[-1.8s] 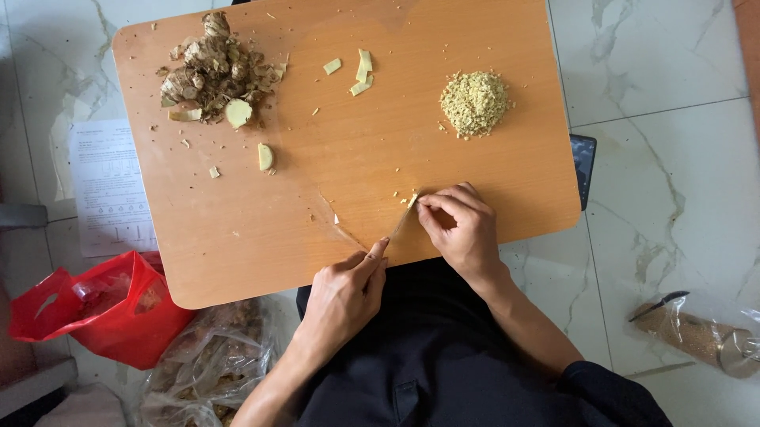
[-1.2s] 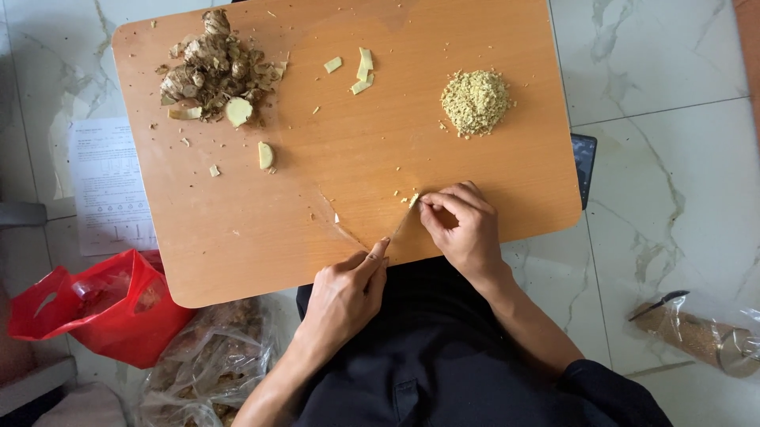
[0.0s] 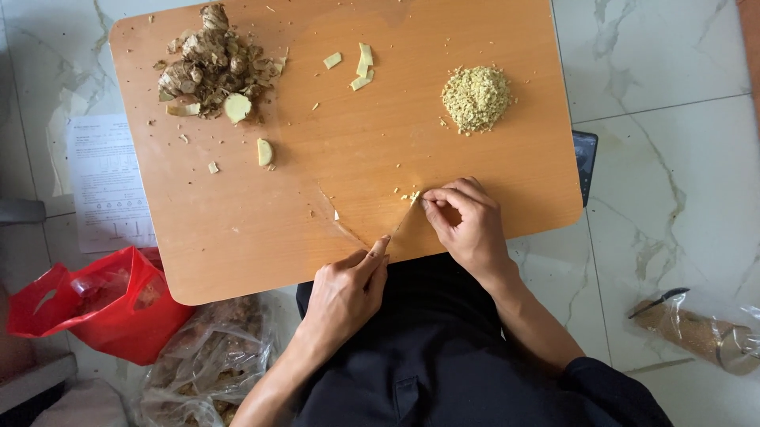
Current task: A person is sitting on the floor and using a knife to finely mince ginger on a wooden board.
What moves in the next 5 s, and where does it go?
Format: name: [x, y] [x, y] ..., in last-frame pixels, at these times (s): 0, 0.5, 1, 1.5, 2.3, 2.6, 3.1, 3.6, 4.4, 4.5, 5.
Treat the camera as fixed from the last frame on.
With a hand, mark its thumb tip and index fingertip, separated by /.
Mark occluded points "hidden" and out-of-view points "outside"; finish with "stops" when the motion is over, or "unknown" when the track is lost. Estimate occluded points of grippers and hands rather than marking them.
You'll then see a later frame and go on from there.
small knife with yellow handle: [393, 231] [395, 232] [399, 232] [405, 226] [349, 196] [338, 197] [345, 180] [371, 224] [455, 176] [451, 145] [267, 102]
small bunch of cut ginger bits: [413, 196] [415, 196] [415, 196] [420, 194] [412, 183] [412, 183] [412, 183] [412, 183] [473, 110] [474, 76] hidden
left hand: [382, 261]/[392, 237] [385, 261]/[393, 240] [388, 262]/[398, 239] [386, 260]/[392, 233] [336, 230]/[335, 207] [326, 228]/[325, 207] [338, 213]/[329, 172] [362, 260]/[358, 221] [456, 189]/[456, 161] [449, 165]/[448, 132] [266, 118]/[260, 81]
right hand: [426, 199]/[426, 199] [428, 198]/[428, 198] [431, 200]/[433, 199] [442, 196]/[447, 192] [519, 69]/[506, 51] [490, 64]/[486, 50] [431, 182]/[452, 133] [401, 250]/[437, 170] [482, 172]/[479, 77] [496, 95]/[488, 47] [475, 47]/[492, 50]

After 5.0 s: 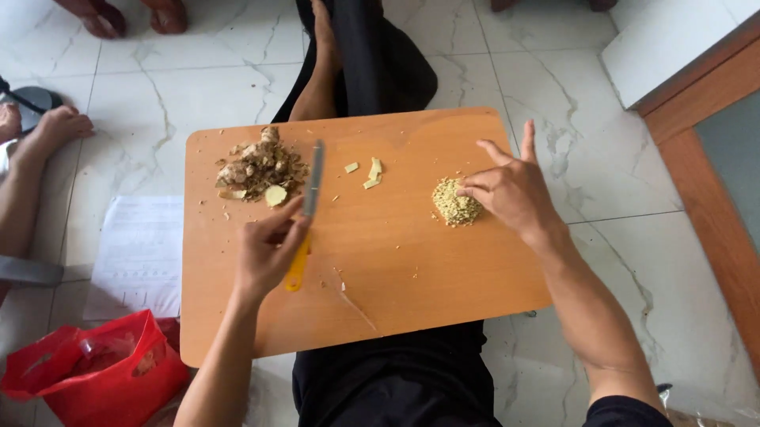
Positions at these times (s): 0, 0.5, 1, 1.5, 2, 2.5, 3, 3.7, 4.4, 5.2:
small knife with yellow handle: [308, 211] [270, 285] [271, 281] [271, 283] [279, 288] [282, 287] stops
thin flat ginger slice: [376, 165] [376, 165] [376, 165] [376, 165] [367, 160] [358, 154] [349, 161] stops
thin narrow ginger slice: [373, 173] [373, 173] [373, 173] [373, 173] [373, 173] [373, 173] [372, 168] [423, 190] [488, 217] [439, 238]
left hand: [305, 222]/[305, 197] [270, 301]/[259, 278] [272, 295]/[261, 272] [271, 297]/[261, 271] [279, 302]/[269, 276] [280, 303]/[273, 278] [282, 302]/[275, 277] stops
right hand: [453, 186]/[465, 189] [468, 181]/[473, 170] [469, 185]/[474, 178] [489, 188]/[454, 176] [379, 167]/[379, 146] [364, 151]/[357, 146] [375, 172]/[374, 168] [420, 264]/[407, 261] [474, 223]/[472, 215] [433, 243]/[435, 235]

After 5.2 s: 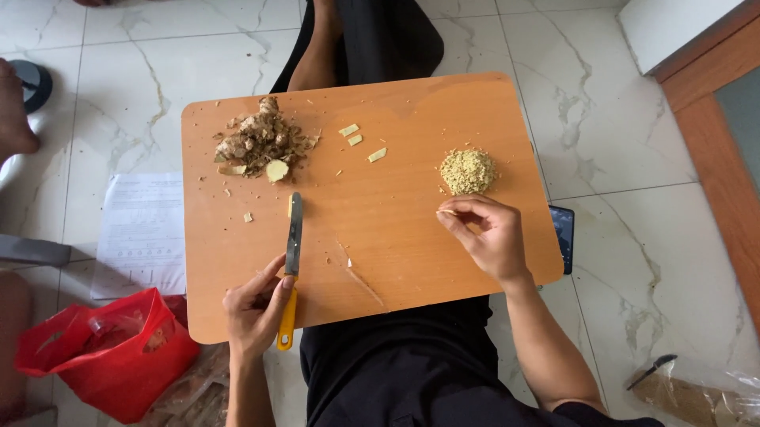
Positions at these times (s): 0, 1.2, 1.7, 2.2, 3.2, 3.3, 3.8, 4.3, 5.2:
small knife with yellow handle: [291, 268] [390, 257] [392, 260] [393, 258] [389, 271] [389, 270] [394, 263] [402, 237] [394, 263]
thin narrow ginger slice: [448, 212] [411, 223] [410, 224] [409, 225] stops
left hand: [292, 281]/[283, 256] [373, 303]/[381, 264] [379, 311]/[384, 267] [375, 303]/[383, 260] [375, 311]/[380, 273] [376, 309]/[381, 274] [379, 306]/[383, 267] [390, 280]/[398, 241] [384, 298]/[387, 264]
right hand: [441, 217]/[443, 209] [404, 264]/[412, 228] [412, 264]/[411, 229] [407, 264]/[413, 228] [404, 265]/[413, 229] [405, 264]/[413, 229] [406, 264]/[414, 229] [413, 265]/[410, 231] [406, 264]/[414, 231]

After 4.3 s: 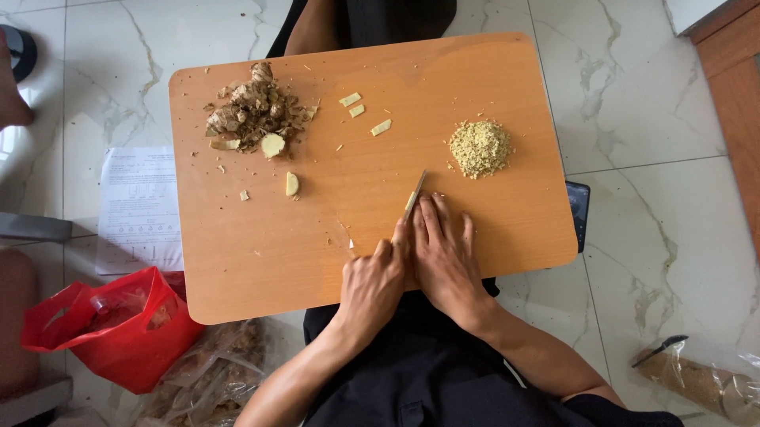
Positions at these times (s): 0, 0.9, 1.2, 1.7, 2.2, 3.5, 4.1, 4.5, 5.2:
small knife with yellow handle: [406, 215] [397, 242] [407, 220] [397, 244] [399, 242] [401, 236] [402, 235] [404, 230] [398, 236]
left hand: [392, 260]/[401, 218] [386, 278]/[389, 243] [390, 262]/[401, 218] [385, 281]/[387, 246] [388, 278]/[389, 245] [388, 271]/[400, 237] [391, 269]/[402, 235] [394, 265]/[403, 231] [382, 280]/[392, 239]

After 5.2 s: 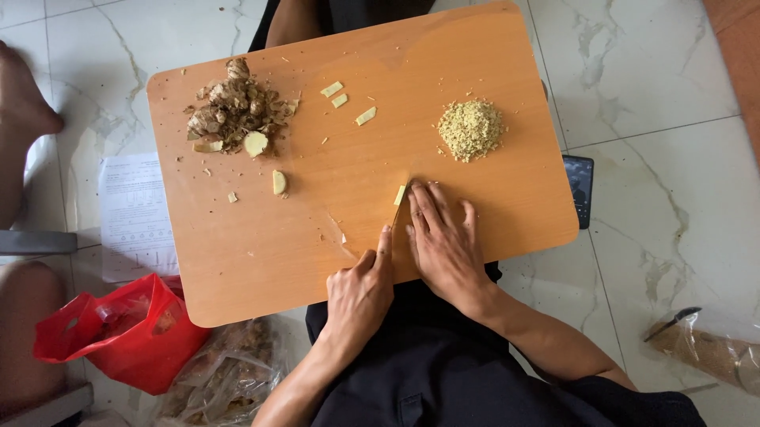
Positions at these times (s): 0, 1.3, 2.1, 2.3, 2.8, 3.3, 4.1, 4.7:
small knife with yellow handle: [392, 223] [398, 215] [398, 217] [398, 215] [393, 231] [381, 236] [341, 249] [328, 240]
left hand: [379, 269]/[386, 226] [381, 268]/[392, 216] [382, 272]/[394, 218] [380, 271]/[393, 216] [384, 269]/[381, 230] [359, 267]/[376, 241] [329, 263]/[333, 261] [315, 263]/[323, 248]
right hand: [410, 223]/[410, 192] [412, 223]/[412, 194] [413, 189]/[400, 183] [414, 185]/[392, 186] [410, 185]/[402, 189] [433, 173]/[405, 172] [443, 160]/[439, 155] [487, 116]/[477, 119]

